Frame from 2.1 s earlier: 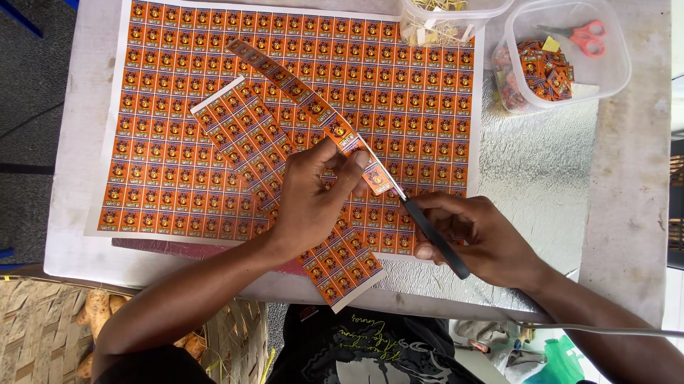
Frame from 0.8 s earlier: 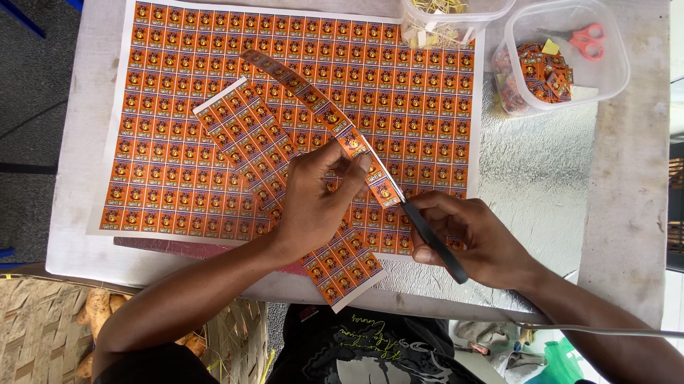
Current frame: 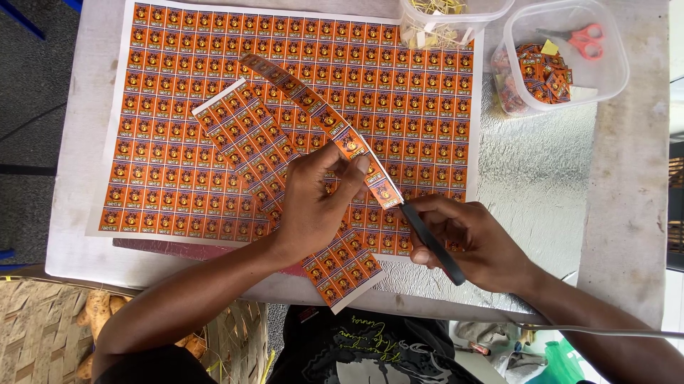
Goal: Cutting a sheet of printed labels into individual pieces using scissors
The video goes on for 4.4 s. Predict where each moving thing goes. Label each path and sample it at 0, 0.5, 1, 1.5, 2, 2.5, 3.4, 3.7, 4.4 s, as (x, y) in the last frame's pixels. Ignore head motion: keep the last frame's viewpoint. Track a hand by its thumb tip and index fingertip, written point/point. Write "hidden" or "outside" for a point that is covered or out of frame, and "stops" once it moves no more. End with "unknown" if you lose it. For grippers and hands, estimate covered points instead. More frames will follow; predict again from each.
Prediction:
left hand: (363, 159)/(367, 180) (363, 160)/(367, 180) (364, 161)/(368, 181) (353, 158)/(357, 176) (358, 158)/(360, 180) (355, 156)/(362, 177) (359, 163)/(355, 182) (352, 158)/(351, 179) (362, 167)/(360, 188)

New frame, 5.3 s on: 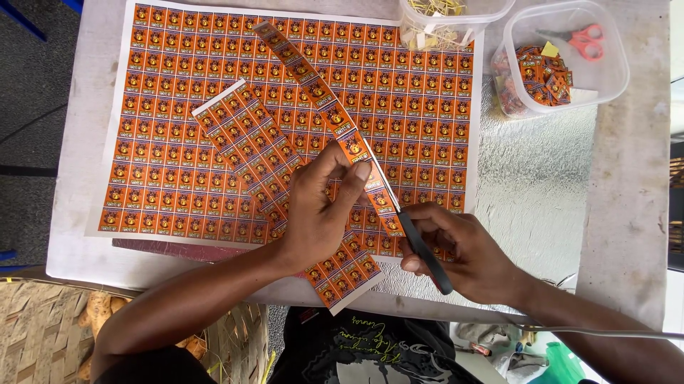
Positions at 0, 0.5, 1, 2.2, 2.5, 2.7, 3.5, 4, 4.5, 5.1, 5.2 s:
single-row strip of orange labels: (341, 125) (336, 123) (340, 127) (345, 131) (343, 131) (343, 132) (351, 137) (352, 143) (351, 142) (340, 139) (349, 144)
left hand: (360, 170)/(360, 188) (348, 159)/(346, 176) (357, 162)/(351, 183) (362, 170)/(358, 188) (362, 172)/(360, 188) (363, 173)/(362, 190) (362, 175)/(358, 190) (365, 176)/(360, 192) (362, 177)/(359, 192) (350, 169)/(350, 183) (360, 175)/(362, 189)

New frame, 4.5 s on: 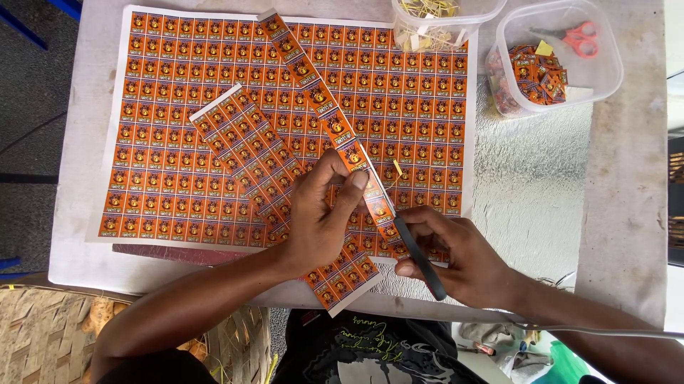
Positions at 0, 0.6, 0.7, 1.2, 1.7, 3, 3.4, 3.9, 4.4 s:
single-row strip of orange labels: (346, 145) (335, 142) (344, 147) (345, 149) (346, 148) (350, 156) (354, 157) (354, 158) (344, 155)
left hand: (357, 179)/(355, 194) (345, 172)/(346, 186) (355, 178)/(357, 191) (357, 177)/(357, 193) (357, 177)/(360, 194) (360, 182)/(358, 193) (360, 179)/(364, 195) (358, 179)/(360, 196) (342, 172)/(347, 187)

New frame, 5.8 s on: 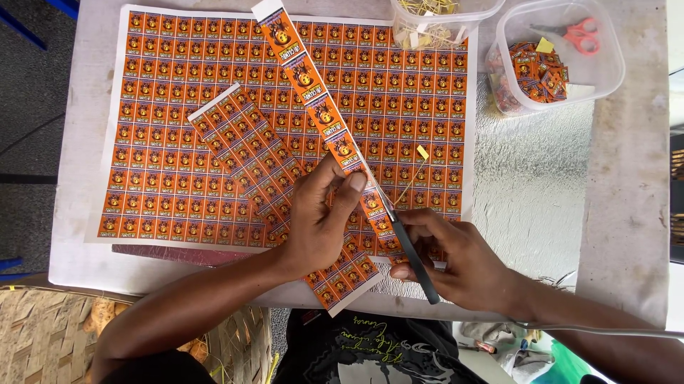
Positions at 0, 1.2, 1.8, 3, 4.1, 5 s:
single-row strip of orange labels: (354, 166) (358, 171) (356, 171) (365, 184) (373, 195) (378, 202)

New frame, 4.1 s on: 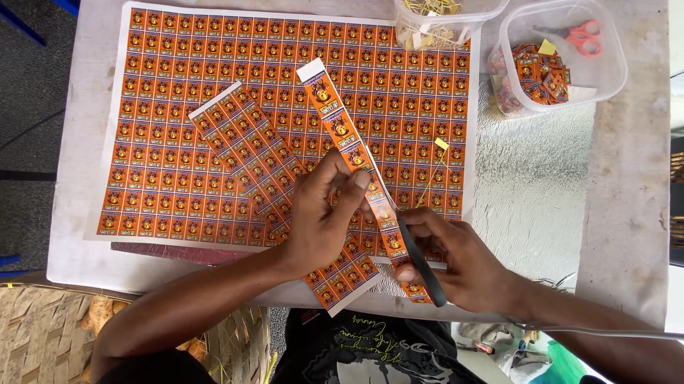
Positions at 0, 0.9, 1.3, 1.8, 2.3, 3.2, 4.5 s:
single-row strip of orange labels: (375, 194) (380, 202) (386, 211) (386, 211) (385, 212) (382, 222) (381, 224)
left hand: (361, 178)/(360, 196) (369, 184)/(366, 194) (375, 188)/(372, 200) (376, 186)/(367, 202) (376, 186)/(370, 194) (363, 184)/(363, 193) (363, 183)/(359, 197)
right hand: (391, 265)/(385, 226) (395, 276)/(399, 225) (408, 279)/(392, 226) (402, 277)/(392, 227) (397, 277)/(393, 225) (401, 283)/(391, 230) (397, 283)/(392, 225)

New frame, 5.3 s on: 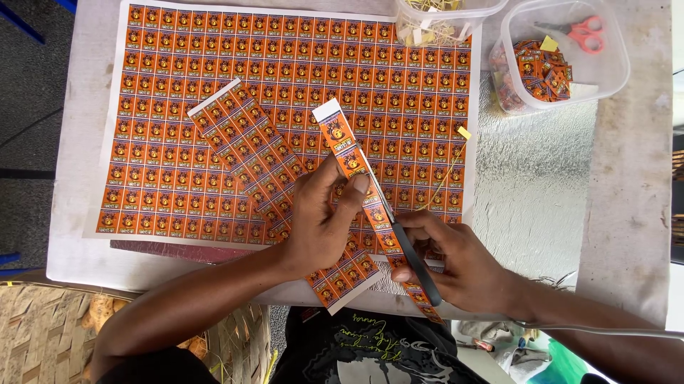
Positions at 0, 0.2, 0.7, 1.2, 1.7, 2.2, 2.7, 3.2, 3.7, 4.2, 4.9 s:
single-row strip of orange labels: (379, 220) (376, 220) (384, 228) (383, 228) (383, 230) (381, 230) (390, 235) (389, 235) (388, 235) (390, 242) (392, 242)
left hand: (363, 179)/(360, 191) (356, 171)/(342, 195) (364, 180)/(365, 190) (365, 180)/(361, 196) (365, 179)/(361, 195) (356, 170)/(354, 185) (369, 177)/(370, 190) (366, 176)/(369, 189) (367, 177)/(370, 190) (365, 177)/(370, 189) (365, 178)/(371, 195)

